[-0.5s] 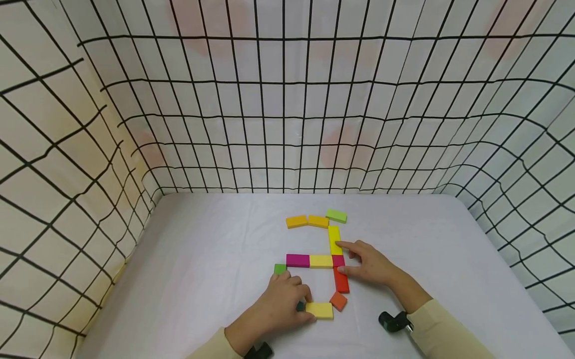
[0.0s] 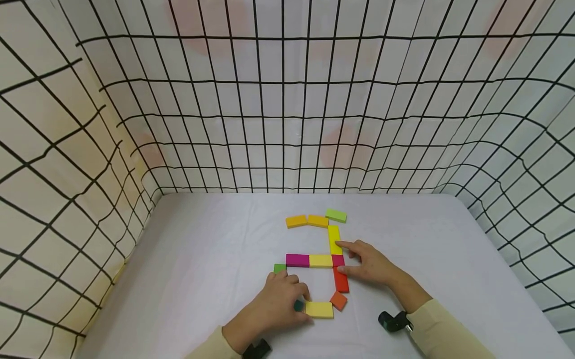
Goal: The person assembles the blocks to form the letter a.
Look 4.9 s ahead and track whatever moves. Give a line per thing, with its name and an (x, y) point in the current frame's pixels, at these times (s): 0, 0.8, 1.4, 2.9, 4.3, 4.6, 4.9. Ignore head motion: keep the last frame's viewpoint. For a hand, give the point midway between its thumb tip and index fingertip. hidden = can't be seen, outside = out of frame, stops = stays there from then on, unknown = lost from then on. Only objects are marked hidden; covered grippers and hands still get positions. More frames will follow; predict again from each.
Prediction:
light green rectangular block: (336, 215) (336, 215) (336, 215) (336, 215) (350, 239) (353, 260) (360, 283)
left hand: (314, 312) (294, 304) (296, 303) (283, 274) stops
right hand: (340, 257) (340, 257) (340, 257) (347, 219) (361, 246) (365, 267) (371, 289)

